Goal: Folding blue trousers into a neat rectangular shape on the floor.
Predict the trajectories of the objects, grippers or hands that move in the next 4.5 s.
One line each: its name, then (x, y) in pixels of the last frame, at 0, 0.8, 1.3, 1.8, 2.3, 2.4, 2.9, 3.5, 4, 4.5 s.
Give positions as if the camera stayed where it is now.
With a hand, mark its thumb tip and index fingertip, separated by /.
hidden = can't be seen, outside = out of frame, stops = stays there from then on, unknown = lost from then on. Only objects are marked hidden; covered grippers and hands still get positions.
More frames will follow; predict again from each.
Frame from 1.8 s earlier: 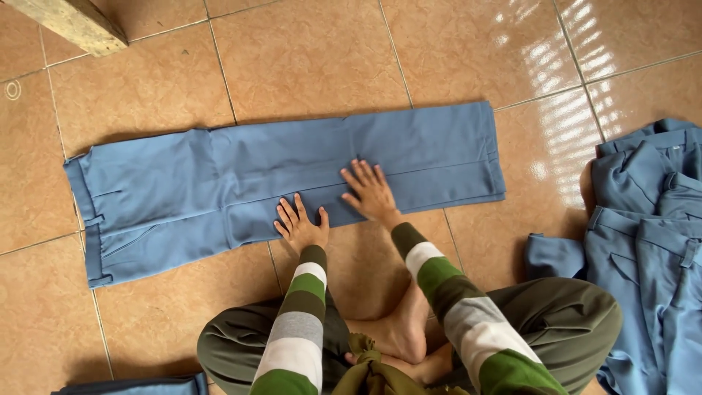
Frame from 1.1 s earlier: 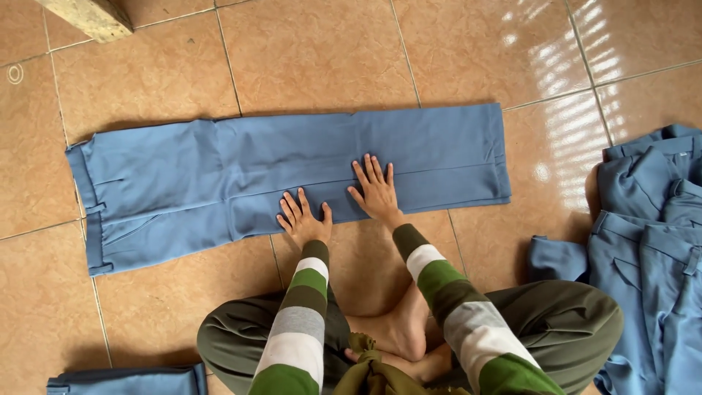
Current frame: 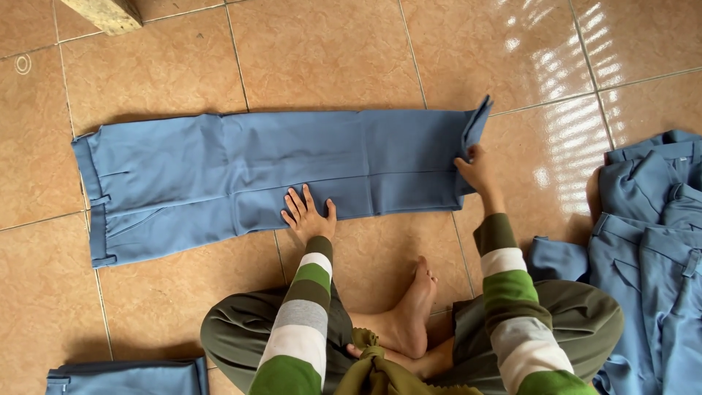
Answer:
blue trousers: (285, 176) (263, 175) (296, 184) (307, 184) (281, 186) (280, 185) (267, 187) (278, 190) stops
left hand: (329, 200)/(304, 183) (325, 200)/(299, 182) (311, 207)/(286, 189) (332, 208)/(299, 189) (301, 192)/(288, 185) (302, 193)/(285, 188) (272, 201)/(264, 193) (320, 207)/(294, 186) stops
right hand: (457, 160)/(467, 152) (398, 175)/(405, 150) (429, 177)/(433, 153) (428, 169)/(433, 149) (326, 203)/(327, 179) (320, 209)/(321, 183) (326, 203)/(327, 178) (370, 190)/(378, 168) (338, 194)/(345, 169) (379, 173)/(384, 152)

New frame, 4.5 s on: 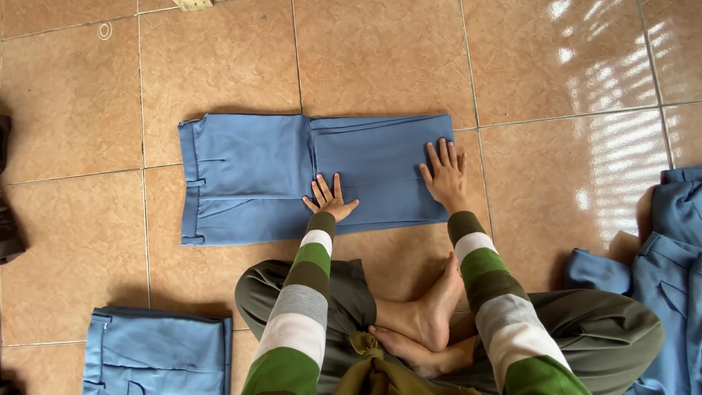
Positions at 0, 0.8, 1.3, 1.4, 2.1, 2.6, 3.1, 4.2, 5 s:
blue trousers: (316, 173) (316, 173) (318, 175) (318, 174) (299, 177) (326, 178) (378, 174) (355, 171) (347, 168)
left hand: (356, 199)/(334, 174) (355, 199)/(334, 174) (359, 198)/(335, 174) (359, 198)/(335, 173) (360, 197)/(336, 173) (377, 207)/(366, 177) (384, 207)/(376, 181) (255, 200)/(279, 179) (283, 189)/(274, 181)
right hand: (420, 165)/(427, 144) (368, 188)/(364, 166) (430, 169)/(456, 161) (432, 172)/(457, 167) (372, 194)/(382, 168) (398, 187)/(414, 161) (454, 181)/(475, 156) (343, 171)/(355, 155) (309, 197)/(308, 171)

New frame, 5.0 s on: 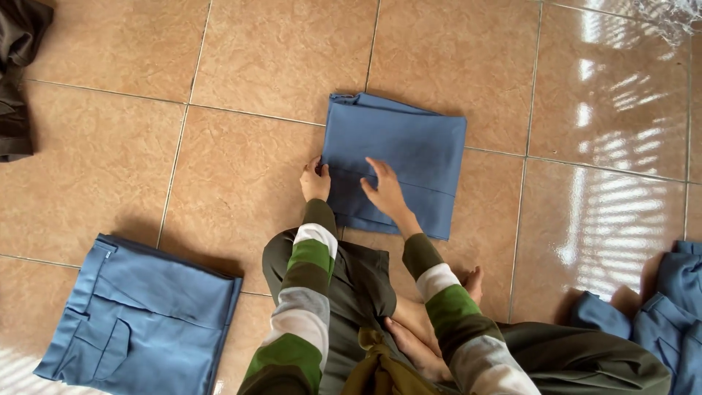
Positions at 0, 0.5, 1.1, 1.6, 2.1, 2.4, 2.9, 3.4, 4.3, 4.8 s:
blue trousers: (393, 165) (408, 165) (418, 180) (420, 179) (420, 179) (420, 179) (420, 179) (420, 179) (436, 180) (502, 150)
left hand: (326, 166)/(318, 156) (388, 192)/(382, 159) (396, 195)/(392, 169) (397, 196)/(389, 164) (398, 196)/(389, 164) (398, 195)/(389, 164) (398, 195)/(390, 164) (399, 195)/(390, 164) (414, 187)/(407, 160) (433, 176)/(431, 172)
right hand: (361, 181)/(367, 156) (402, 188)/(424, 171) (414, 199)/(424, 177) (427, 175)/(444, 156) (453, 183)/(469, 164) (456, 181)/(490, 165) (439, 184)/(451, 166) (418, 188)/(431, 166) (476, 183)/(492, 170) (441, 145)/(451, 127)

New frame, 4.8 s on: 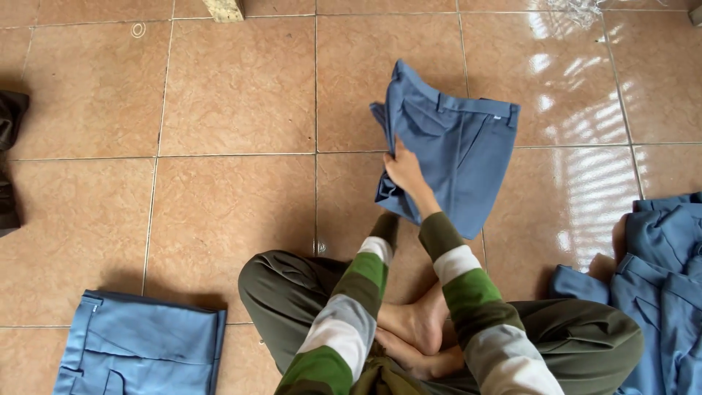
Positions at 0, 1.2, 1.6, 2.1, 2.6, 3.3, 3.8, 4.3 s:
blue trousers: (448, 151) (388, 185) (392, 182) (383, 190) (389, 193) (371, 171) (211, 206) (102, 324)
left hand: (393, 187)/(392, 183) (352, 200)/(326, 183) (386, 188)/(370, 164) (342, 194)/(312, 183) (357, 180)/(342, 180) (319, 166)/(319, 167) (156, 245)/(158, 239) (61, 391)/(65, 382)
right hand: (386, 157)/(393, 139) (432, 198)/(451, 183) (396, 184)/(411, 166) (433, 201)/(448, 201) (417, 191)/(437, 190) (401, 167)/(420, 155) (239, 194)/(265, 171) (119, 298)/(129, 270)

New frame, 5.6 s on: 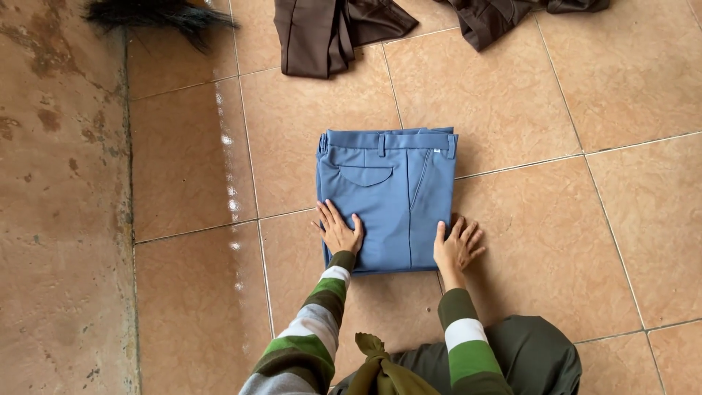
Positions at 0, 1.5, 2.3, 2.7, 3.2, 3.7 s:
left hand: (357, 217)/(330, 198) (361, 217)/(345, 192) (363, 219)/(351, 195) (360, 216)/(335, 195) (364, 209)/(346, 185) (571, 256)/(565, 213)
right hand: (437, 223)/(460, 216) (398, 213)/(419, 193) (391, 214)/(407, 192) (405, 211)/(427, 194) (439, 230)/(464, 205) (591, 284)/(648, 274)

